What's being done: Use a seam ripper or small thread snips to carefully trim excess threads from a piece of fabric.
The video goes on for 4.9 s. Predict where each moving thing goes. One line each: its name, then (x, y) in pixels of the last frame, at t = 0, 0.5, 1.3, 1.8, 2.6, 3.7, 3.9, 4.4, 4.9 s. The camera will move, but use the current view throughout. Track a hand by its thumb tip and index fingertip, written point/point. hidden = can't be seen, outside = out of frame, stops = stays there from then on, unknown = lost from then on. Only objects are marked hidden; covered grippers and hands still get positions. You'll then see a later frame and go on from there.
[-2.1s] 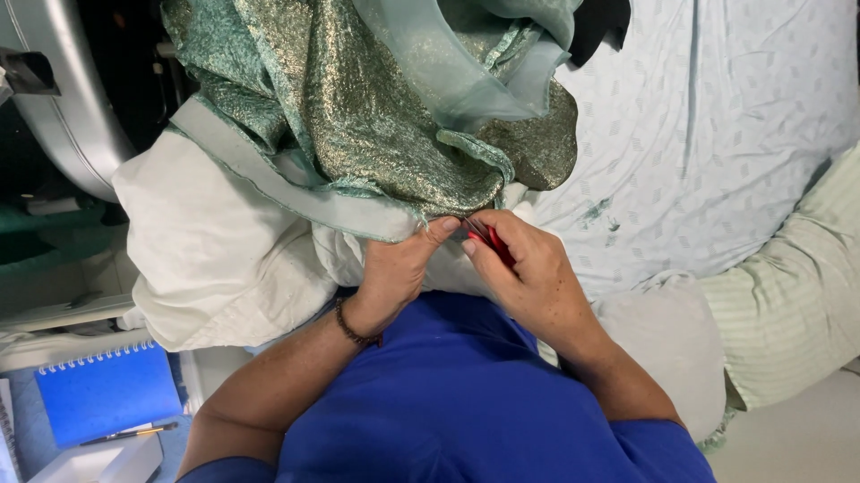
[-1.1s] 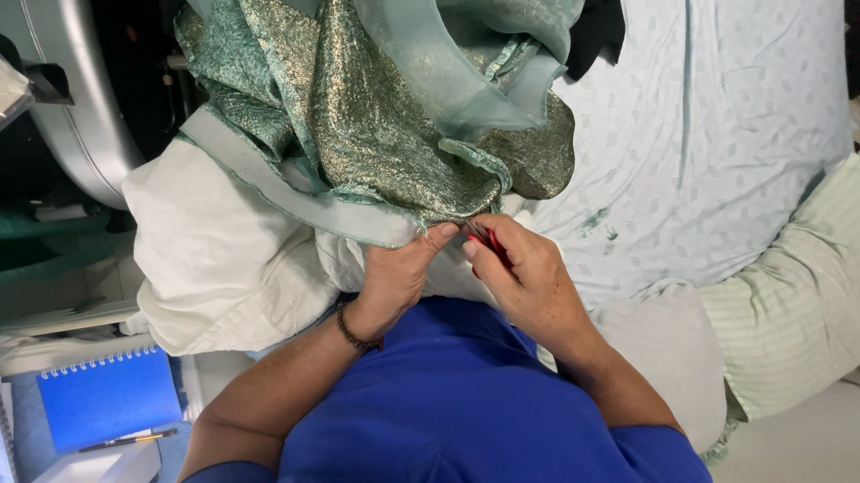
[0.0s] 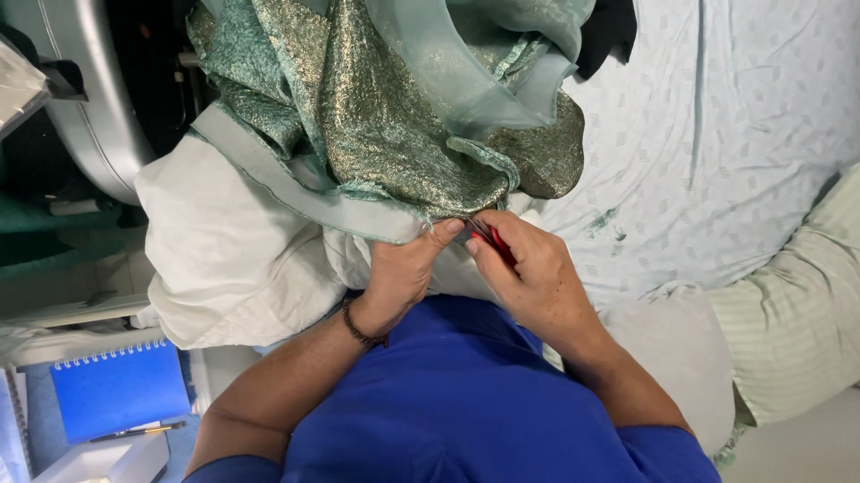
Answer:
red thread snips: (494, 240) (493, 242) (493, 243) (489, 241) (488, 240) (509, 233) (519, 236) (511, 236) (534, 232)
left hand: (453, 223)/(428, 183) (455, 220)/(427, 176) (459, 221)/(429, 176) (456, 222)/(429, 180) (454, 220)/(437, 188) (455, 221)/(440, 187) (458, 221)/(444, 189) (462, 225)/(453, 195) (464, 220)/(456, 192)
right hand: (473, 239)/(474, 221) (473, 239)/(470, 224) (470, 240)/(470, 222) (468, 241)/(470, 224) (469, 242)/(477, 223) (490, 218)/(481, 222) (502, 224)/(492, 228) (491, 225)/(484, 229) (513, 221)/(506, 221)

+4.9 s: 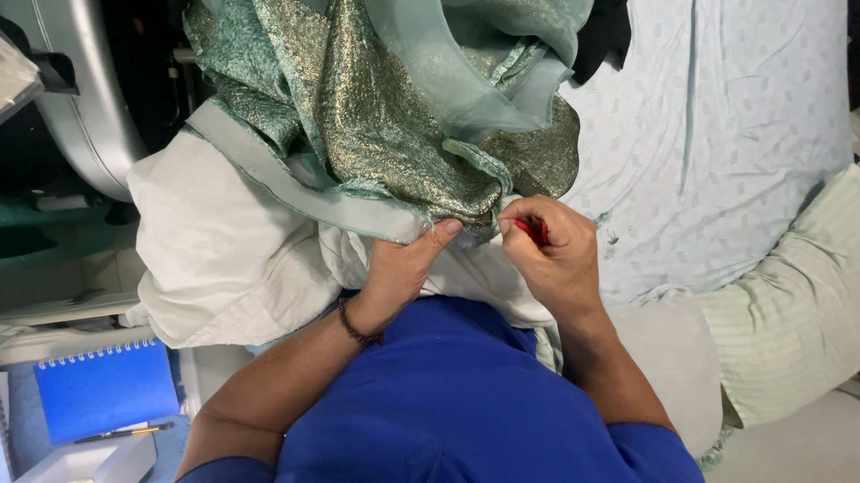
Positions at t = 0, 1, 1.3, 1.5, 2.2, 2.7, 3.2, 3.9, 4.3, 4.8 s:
red thread snips: (529, 232) (506, 238) (527, 234) (523, 235) (495, 244) (496, 242) (495, 242) (492, 238) (510, 235) (496, 236)
left hand: (460, 220)/(452, 192) (463, 231)/(461, 225) (476, 220)/(472, 210) (473, 222)/(471, 207) (470, 227)/(461, 210) (467, 231)/(459, 214) (468, 233)/(460, 221) (466, 226)/(463, 216) (465, 224)/(461, 211) (456, 225)/(453, 217)
right hand: (508, 221)/(502, 221) (480, 225)/(480, 216) (503, 221)/(499, 224) (496, 222)/(488, 212) (476, 243)/(484, 222) (474, 240)/(486, 224) (474, 240)/(485, 226) (481, 223)/(473, 220) (482, 230)/(482, 229) (478, 223)/(469, 222)

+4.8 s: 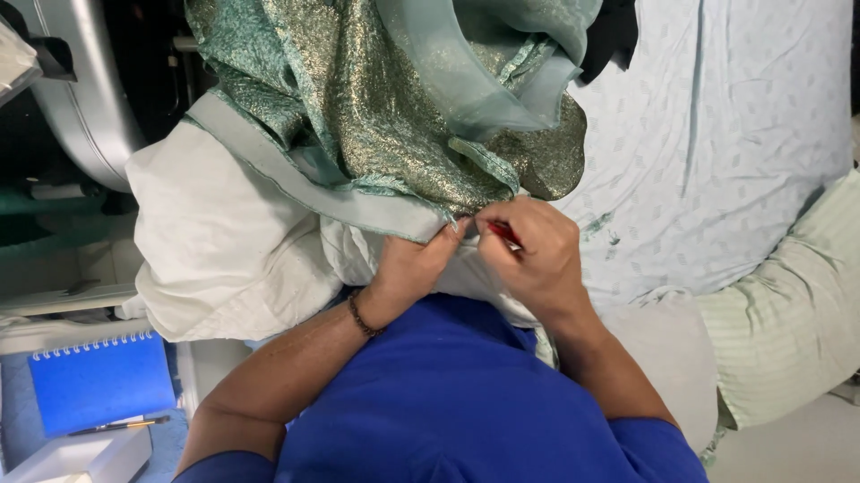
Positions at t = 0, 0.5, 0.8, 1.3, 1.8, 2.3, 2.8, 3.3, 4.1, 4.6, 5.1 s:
red thread snips: (504, 233) (510, 225) (515, 217) (530, 216) (530, 243) (511, 240) (510, 239) (509, 238) (504, 230) (526, 245) (538, 221)
left hand: (462, 222)/(459, 214) (441, 212)/(435, 230) (453, 206)/(444, 213) (467, 219)/(456, 204) (461, 229)/(454, 218) (473, 223)/(467, 197) (481, 223)/(473, 208) (477, 227)/(468, 207) (470, 231)/(467, 206) (466, 227)/(456, 194) (458, 229)/(445, 195)
right hand: (485, 219)/(477, 219) (484, 220)/(485, 224) (495, 214)/(489, 218) (510, 209)/(503, 209) (520, 241)/(512, 221) (495, 248)/(506, 204) (489, 245)/(500, 211) (488, 243)/(499, 213) (484, 234)/(494, 213) (493, 243)/(508, 211) (501, 208)/(496, 198)

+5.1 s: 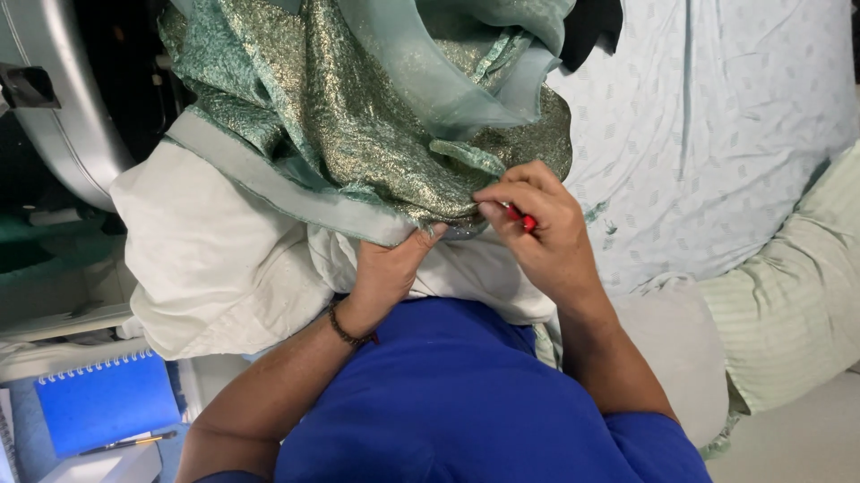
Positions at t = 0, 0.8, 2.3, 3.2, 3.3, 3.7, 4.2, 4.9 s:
green and gold metallic garment: (387, 121) (411, 115) (401, 60) (395, 113) (399, 117) (400, 113) (413, 114) (410, 114)
red thread snips: (520, 217) (678, 223) outside (490, 245) (497, 249) (504, 254) (505, 264) (510, 264)
left hand: (444, 227)/(430, 193) (449, 210)/(425, 171) (412, 186)/(407, 177) (424, 219)/(407, 193) (424, 220)/(405, 191) (442, 216)/(422, 182) (442, 215)/(421, 178) (440, 227)/(422, 199)
right hand: (483, 205)/(477, 195) (650, 220)/(650, 221) outside (468, 202)/(457, 205) (469, 205)/(460, 206) (486, 205)/(475, 206) (492, 217)/(478, 219) (494, 213)/(482, 216)

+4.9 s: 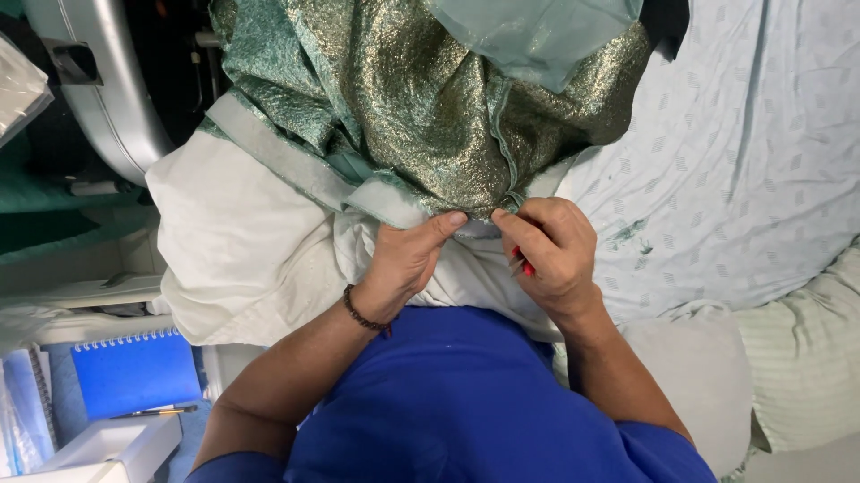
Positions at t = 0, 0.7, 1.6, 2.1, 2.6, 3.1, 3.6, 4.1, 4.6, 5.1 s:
red thread snips: (525, 266) (497, 241) (497, 238) (498, 238) (495, 238) stops
left hand: (459, 224)/(443, 196) (466, 212)/(442, 166) (470, 214)/(445, 169) (471, 214)/(448, 167) (468, 213)/(447, 168) (463, 214)/(440, 168) (463, 215)/(440, 166) (460, 216)/(440, 172) (462, 216)/(451, 184) (463, 215)/(462, 197)
right hand: (512, 213)/(499, 215) (471, 239)/(477, 214) (473, 236)/(481, 211) (474, 240)/(480, 213) (470, 238)/(478, 211) (471, 237)/(475, 215) (471, 236)/(475, 213) (470, 235)/(475, 217) (470, 239)/(486, 215) (467, 240)/(483, 213)

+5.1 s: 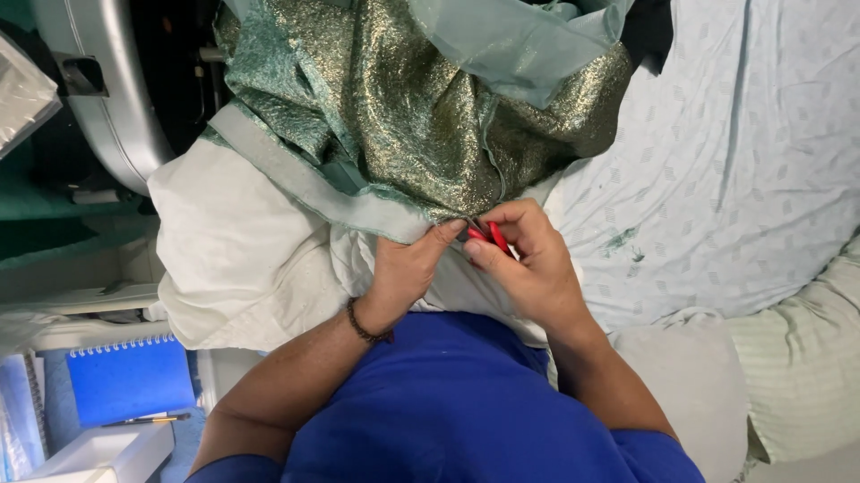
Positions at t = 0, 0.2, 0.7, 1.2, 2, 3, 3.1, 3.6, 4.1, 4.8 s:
red thread snips: (492, 237) (493, 236) (494, 233) (494, 234) (493, 236) (514, 232) (509, 237) (503, 233) (519, 238) (495, 240)
left hand: (464, 219)/(463, 202) (465, 220)/(458, 202) (462, 215)/(462, 202) (467, 215)/(466, 198) (469, 208)/(466, 209) (455, 213)/(441, 185) (454, 214)/(441, 186) (449, 214)/(438, 189) (465, 206)/(442, 169) (463, 208)/(445, 173)
right hand: (468, 244)/(484, 217) (471, 241)/(485, 215) (473, 239)/(489, 211) (469, 239)/(493, 202) (472, 239)/(488, 203) (490, 230)/(506, 199) (482, 233)/(500, 205) (492, 212)/(487, 209) (492, 231)/(508, 210) (474, 236)/(480, 212)

